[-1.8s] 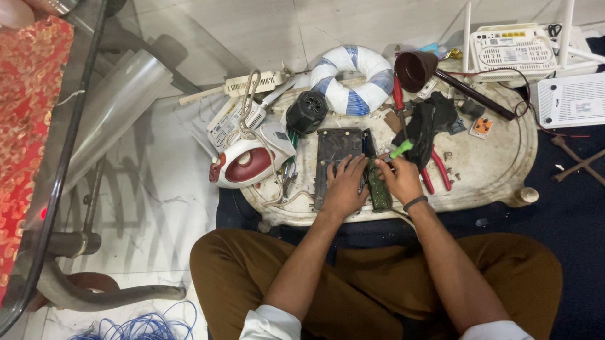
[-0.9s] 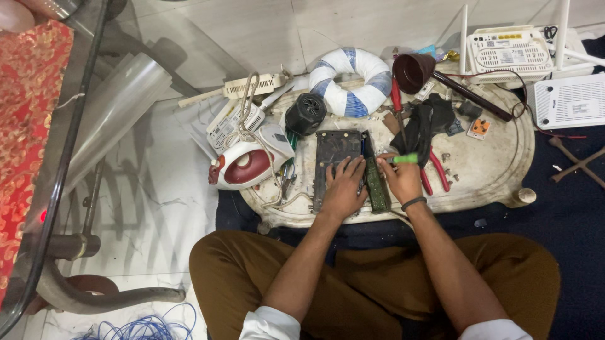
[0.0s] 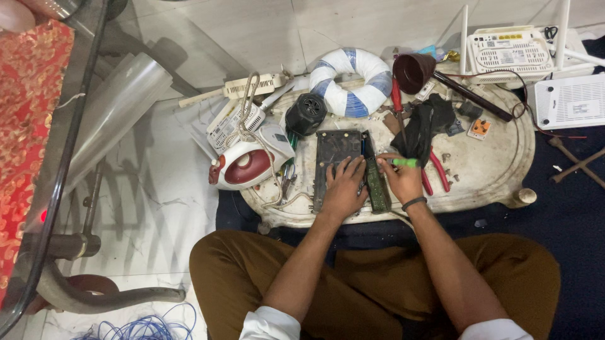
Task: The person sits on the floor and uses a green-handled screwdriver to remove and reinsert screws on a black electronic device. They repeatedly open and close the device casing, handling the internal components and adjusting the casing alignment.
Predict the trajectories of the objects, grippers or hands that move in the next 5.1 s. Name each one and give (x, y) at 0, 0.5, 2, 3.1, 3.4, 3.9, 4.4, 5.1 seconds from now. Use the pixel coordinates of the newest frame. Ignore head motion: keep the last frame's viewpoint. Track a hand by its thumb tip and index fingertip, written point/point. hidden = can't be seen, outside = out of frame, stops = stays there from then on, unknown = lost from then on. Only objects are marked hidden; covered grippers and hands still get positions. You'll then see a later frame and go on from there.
green-handled screwdriver: (402, 162) (402, 161) (402, 145) (392, 147) (389, 149) (386, 145) (395, 147) (398, 146)

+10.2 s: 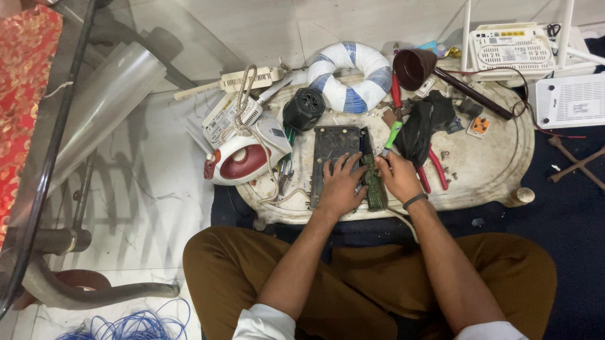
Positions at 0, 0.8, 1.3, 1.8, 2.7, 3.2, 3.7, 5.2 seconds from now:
green-handled screwdriver: (391, 139) (390, 140) (390, 141) (399, 141) (405, 146) (401, 143) (398, 145) (383, 140)
left hand: (365, 190)/(366, 167) (365, 190)/(365, 169) (366, 191)/(365, 168) (365, 191)/(366, 169) (366, 191)/(367, 169) (366, 190)/(367, 170) (366, 189)/(366, 170) (351, 180)/(352, 162)

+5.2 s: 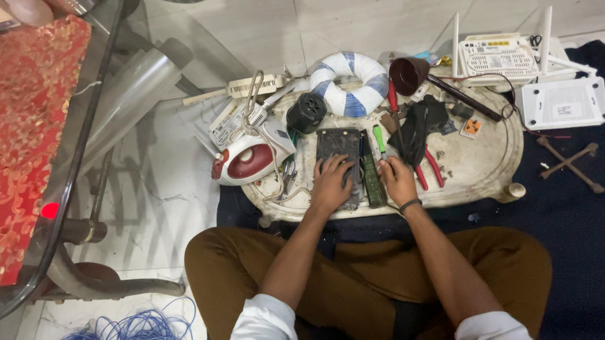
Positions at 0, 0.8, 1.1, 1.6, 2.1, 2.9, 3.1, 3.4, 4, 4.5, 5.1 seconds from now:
green-handled screwdriver: (380, 143) (374, 154) (374, 149) (374, 148) (373, 148) (367, 149) (367, 149) (369, 148) (369, 149) (367, 152) (365, 154)
black front panel with green circuit board: (371, 171) (366, 171) (363, 167) (363, 166) (363, 166) (363, 165) (363, 165) (364, 165) (364, 165) (361, 163) (359, 161)
left hand: (350, 180)/(351, 163) (346, 183)/(357, 169) (353, 182)/(357, 171) (359, 186)/(342, 150) (358, 185)/(337, 153) stops
right hand: (382, 163)/(380, 167) (373, 173)/(376, 181) (367, 175)/(370, 173) (364, 175)/(369, 173) (364, 175)/(370, 173) (361, 175)/(367, 166) (361, 176)/(366, 167) (363, 174)/(368, 166) (361, 173)/(366, 164) (362, 181)/(367, 164) (363, 195)/(366, 162)

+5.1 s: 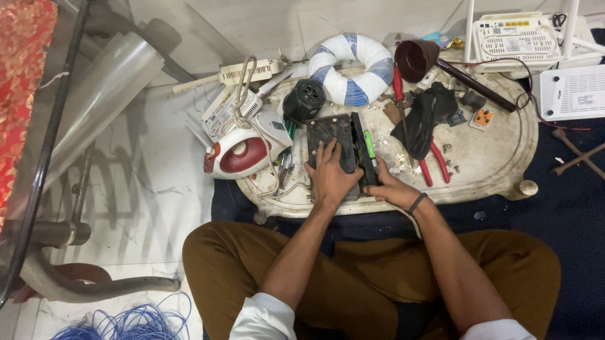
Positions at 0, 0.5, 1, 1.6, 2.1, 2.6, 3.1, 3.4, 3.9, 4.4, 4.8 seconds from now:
left hand: (359, 171)/(337, 146) (358, 170)/(332, 145) (356, 170)/(334, 145) (355, 169)/(333, 146) (356, 169)/(333, 145) (356, 170)/(332, 146) (358, 173)/(338, 148) (359, 177)/(340, 149) (365, 183)/(350, 152) (364, 181)/(349, 151) (359, 173)/(347, 147)
right hand: (366, 192)/(370, 156) (364, 189)/(371, 156) (363, 190)/(371, 157) (364, 190)/(371, 156) (360, 192)/(371, 156) (358, 193)/(370, 156) (357, 202)/(366, 157) (356, 186)/(363, 154) (371, 169)/(378, 153) (367, 167)/(378, 153) (365, 168)/(365, 166)

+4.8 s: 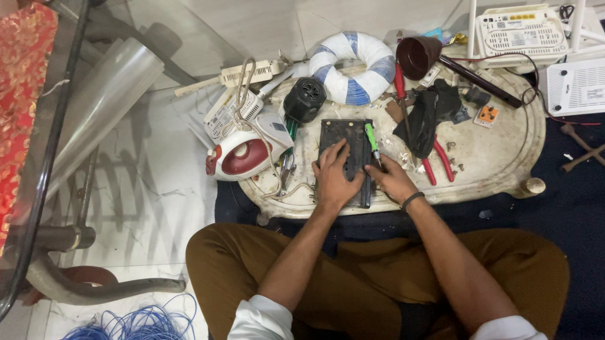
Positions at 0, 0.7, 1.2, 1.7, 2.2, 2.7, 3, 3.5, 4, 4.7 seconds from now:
green-handled screwdriver: (372, 142) (371, 141) (384, 134) (386, 145) (391, 150) (393, 150) (388, 167) (390, 175) (393, 189) (393, 208)
black metal electronic device: (343, 162) (342, 162) (348, 150) (346, 153) (350, 156) (350, 157) (350, 160) (353, 161) (355, 164) (361, 170)
black front panel with green circuit board: (367, 164) (365, 164) (377, 150) (377, 150) (382, 154) (382, 156) (383, 156) (385, 157) (389, 160) (397, 168)
left hand: (360, 173)/(347, 146) (324, 151)/(318, 147) (316, 140)/(317, 144) (307, 139)/(322, 132) (305, 137)/(328, 129) (307, 136)/(326, 129) (308, 142)/(321, 120) (332, 143)/(338, 137) (334, 152)/(339, 146) (340, 171)/(347, 161)
right hand: (366, 167)/(366, 165) (366, 168)/(367, 168) (375, 161)/(373, 146) (376, 167)/(374, 145) (381, 161)/(379, 163) (381, 163)/(383, 141) (377, 162)/(395, 127) (376, 162)/(390, 129) (376, 168)/(392, 138) (367, 193)/(397, 153)

